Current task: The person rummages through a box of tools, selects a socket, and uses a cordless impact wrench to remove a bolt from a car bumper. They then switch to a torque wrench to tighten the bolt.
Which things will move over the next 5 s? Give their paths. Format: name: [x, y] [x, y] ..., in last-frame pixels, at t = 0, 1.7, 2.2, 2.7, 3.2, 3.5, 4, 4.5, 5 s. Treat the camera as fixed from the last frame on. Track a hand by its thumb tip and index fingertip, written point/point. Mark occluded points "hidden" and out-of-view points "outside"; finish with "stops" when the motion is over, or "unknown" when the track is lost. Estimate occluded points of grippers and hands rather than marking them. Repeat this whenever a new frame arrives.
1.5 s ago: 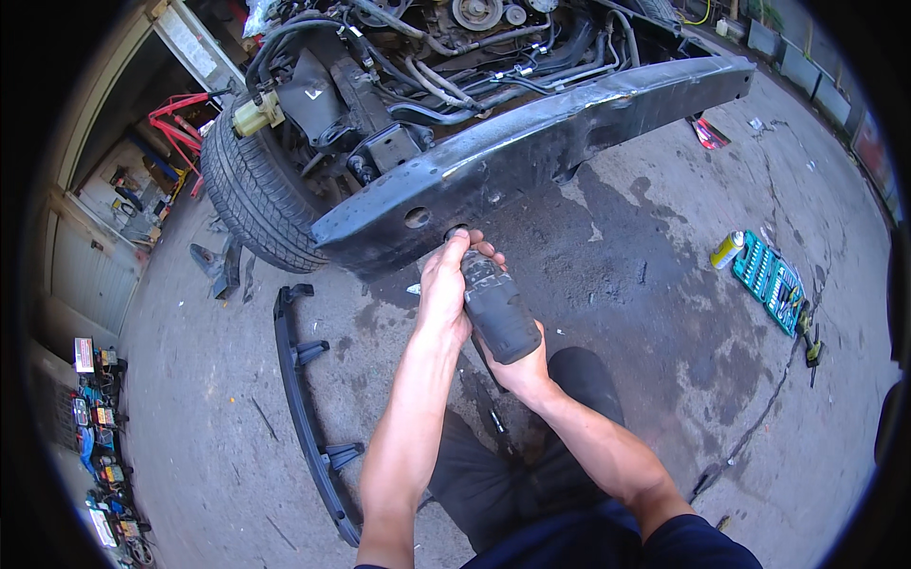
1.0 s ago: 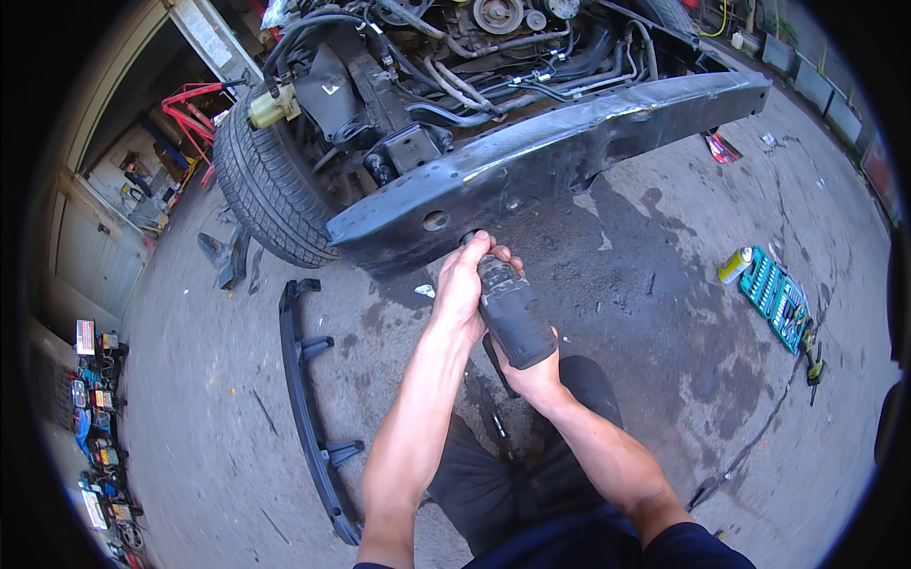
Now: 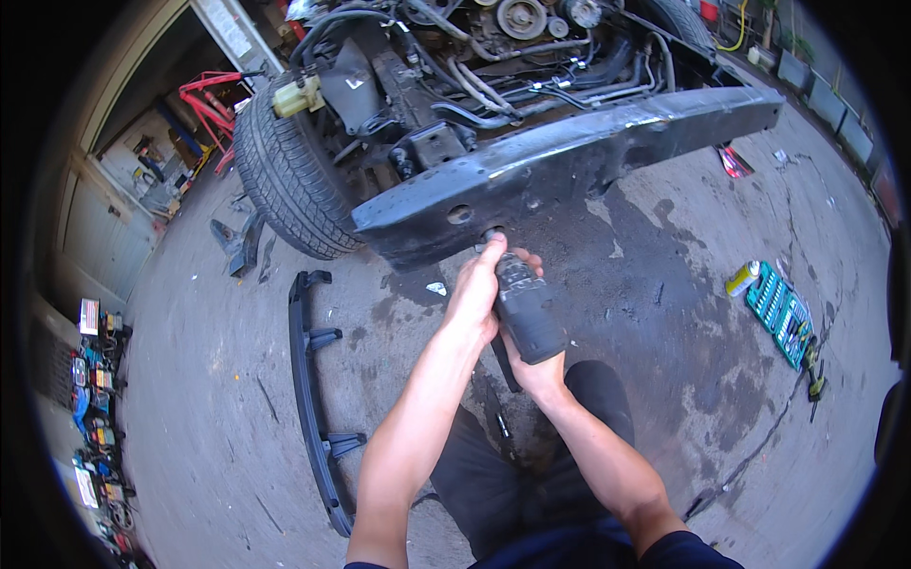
black cordless impact wrench: [527, 310] [580, 399] [580, 399] [580, 399] hidden hidden hidden hidden hidden
left hand: [501, 234]/[523, 252] outside [626, 358]/[605, 368] [817, 228]/[805, 237] [805, 173]/[801, 186] [802, 144]/[799, 154] [776, 74]/[774, 81] [748, 74]/[749, 82] [701, 46]/[700, 53]
right hand: [504, 328]/[509, 308] [673, 524]/[679, 515] [818, 419]/[808, 429] [810, 515]/[804, 525] unknown

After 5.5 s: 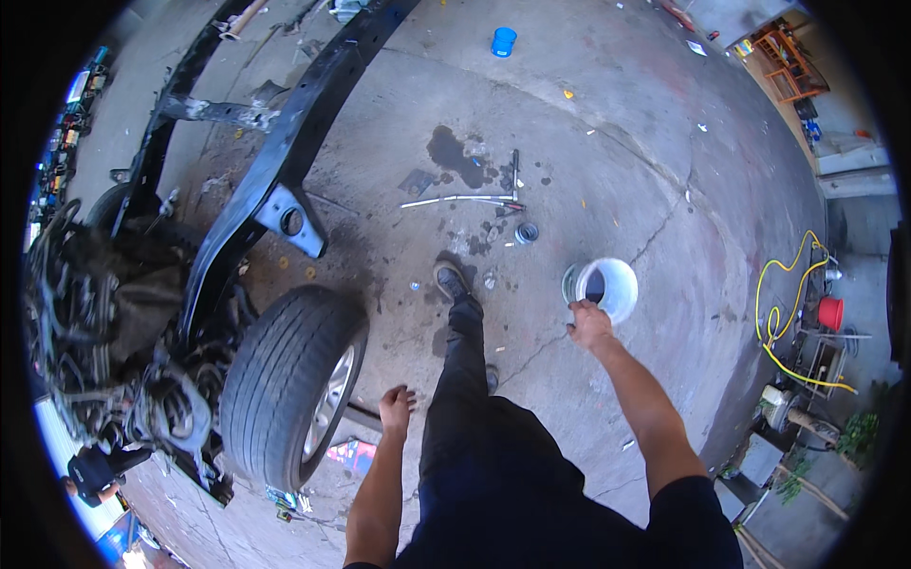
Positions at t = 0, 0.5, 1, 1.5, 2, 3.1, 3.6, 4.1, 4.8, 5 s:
bunch of steel extension bars and rods: [460, 199] [460, 199] [452, 209] [457, 217] [474, 221] [442, 561] outside outside outside outside
ratchet wrench with black grip: [515, 174] [515, 174] [515, 174] [515, 174] [558, 193] hidden outside outside outside outside
left hand: [404, 387]/[408, 385] [416, 238]/[414, 246] [432, 215]/[432, 223] [445, 216]/[446, 221] [434, 239]/[449, 241] outside/[441, 555] outside outside outside outside
right hand: [570, 327]/[573, 309] [520, 226]/[512, 202] [519, 228]/[508, 208] [516, 229]/[515, 218] [564, 230]/[562, 218] outside/[445, 556] outside outside outside outside

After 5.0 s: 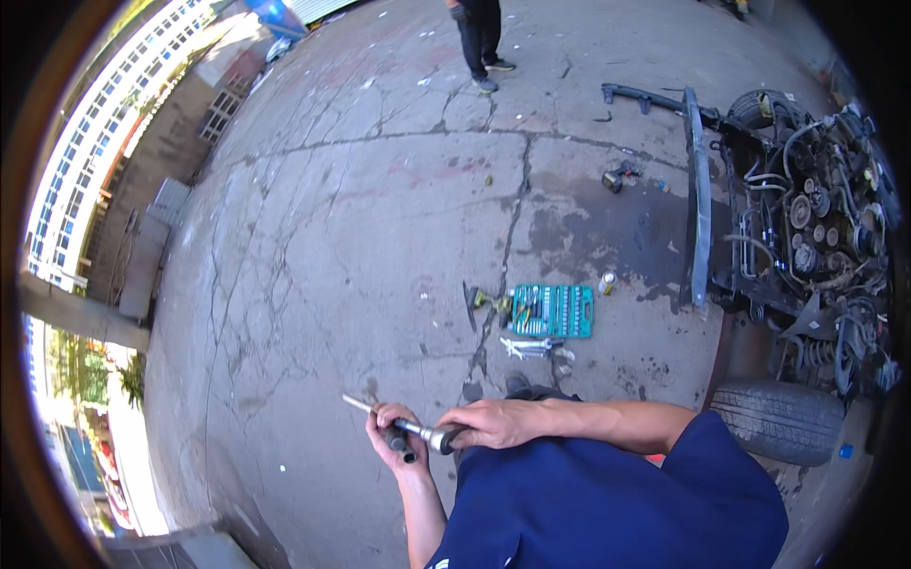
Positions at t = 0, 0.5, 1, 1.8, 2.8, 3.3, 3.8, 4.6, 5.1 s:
bunch of steel extension bars and rods: [397, 425] [409, 190] [470, 55] [579, 4] outside [705, 1] [720, 26] [768, 49] [802, 64]
ratchet wrench with black grip: [455, 434] [474, 182] [529, 124] [616, 63] outside [707, 5] hidden hidden hidden
left hand: [369, 413]/[374, 415] [402, 175]/[408, 176] [475, 61]/[479, 65] [582, 8]/[581, 10] outside [704, 2]/[704, 4] [719, 24]/[717, 25] [769, 50]/[767, 48] [801, 64]/[799, 63]
right hand: [458, 446]/[445, 428] [430, 205]/[433, 187] [522, 121]/[537, 120] [612, 48]/[616, 56] outside [709, 2]/[706, 7] [726, 66]/[724, 69] [814, 80]/[814, 84] [811, 96]/[811, 96]

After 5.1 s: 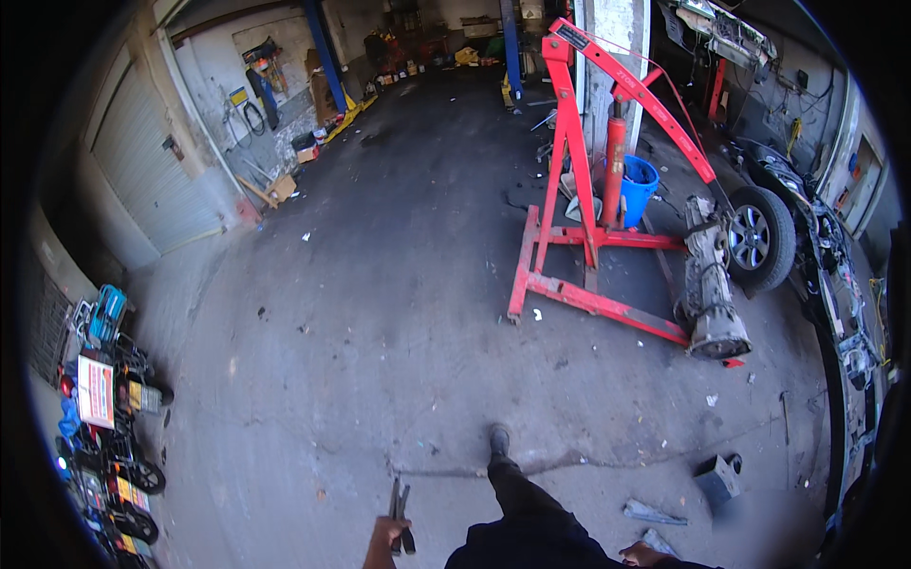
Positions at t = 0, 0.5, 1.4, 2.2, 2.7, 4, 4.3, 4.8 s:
bunch of steel extension bars and rods: [400, 515] [387, 353] [392, 180] [440, 107] [495, 80] [565, 111] hidden hidden
long L-shaped steel wrench with black grip: hidden hidden [541, 122] [541, 122] [541, 122] [528, 102] [513, 94] [446, 108]
left hand: [412, 525]/[405, 529] [417, 397]/[412, 402] [396, 191]/[391, 192] [437, 117]/[435, 117] [491, 89]/[488, 89] [539, 102]/[541, 104] [519, 95]/[517, 96] [530, 104]/[529, 104]
right hand: [618, 555]/[623, 558] [502, 272]/[504, 275] [479, 194]/[482, 203] [503, 134]/[504, 137] [529, 114]/[530, 118] [529, 102]/[525, 103] [517, 93]/[514, 96] [447, 106]/[444, 108]

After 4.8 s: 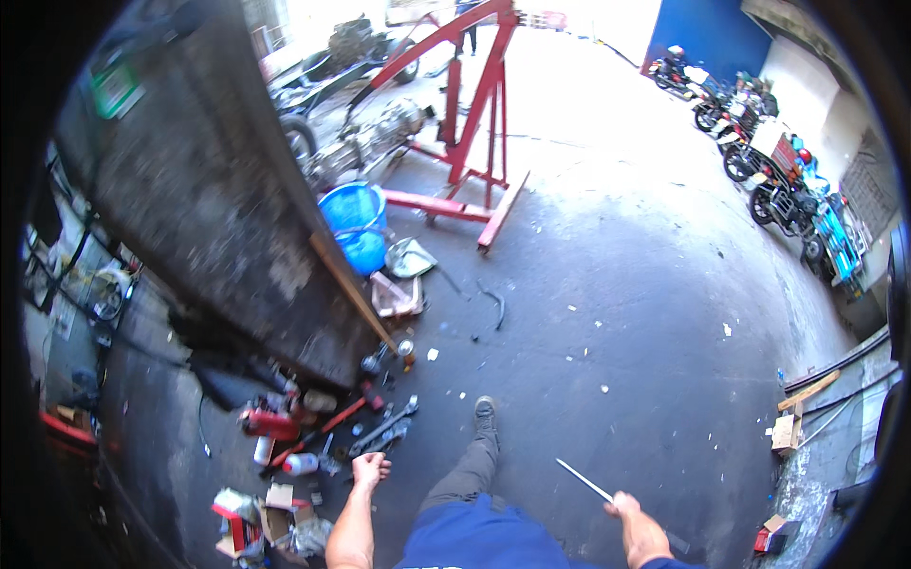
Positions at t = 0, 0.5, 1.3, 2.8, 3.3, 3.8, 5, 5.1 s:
long L-shaped steel wrench with black grip: [609, 499] [659, 339] [668, 177] [564, 83] [535, 62] [512, 47] [438, 21] [438, 23]
left hand: [383, 455]/[386, 461] [583, 275]/[574, 279] [522, 217]/[525, 220] [504, 64]/[503, 68] [488, 75]/[489, 77] [479, 66]/[480, 68] [449, 25]/[449, 25] [445, 25]/[446, 25]
right hand: [607, 509]/[611, 508] [631, 429]/[627, 433] [665, 189]/[664, 193] [568, 86]/[569, 86] [547, 74]/[550, 72] [510, 46]/[511, 46] [440, 22]/[441, 24] [435, 23]/[435, 25]

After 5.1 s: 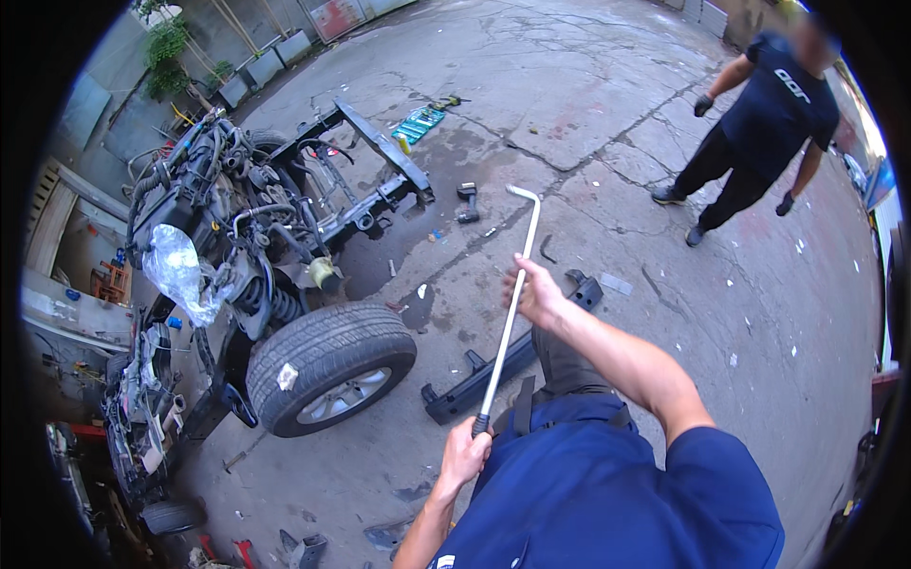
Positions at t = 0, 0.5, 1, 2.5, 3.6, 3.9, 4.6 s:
long L-shaped steel wrench with black grip: [514, 302] [479, 226] [467, 193] [485, 210] [476, 183] [475, 180] [485, 178]
left hand: [490, 435]/[488, 437] [484, 304]/[477, 323] [500, 203]/[503, 212] [545, 267]/[554, 274] [533, 167]/[539, 172] [521, 159]/[529, 164] [532, 176]/[539, 182]
right hand: [517, 264]/[510, 279] [474, 176]/[477, 183] [437, 185]/[440, 190] [432, 178]/[435, 184] [425, 187]/[433, 196] [427, 193]/[433, 202] [434, 192]/[440, 194]

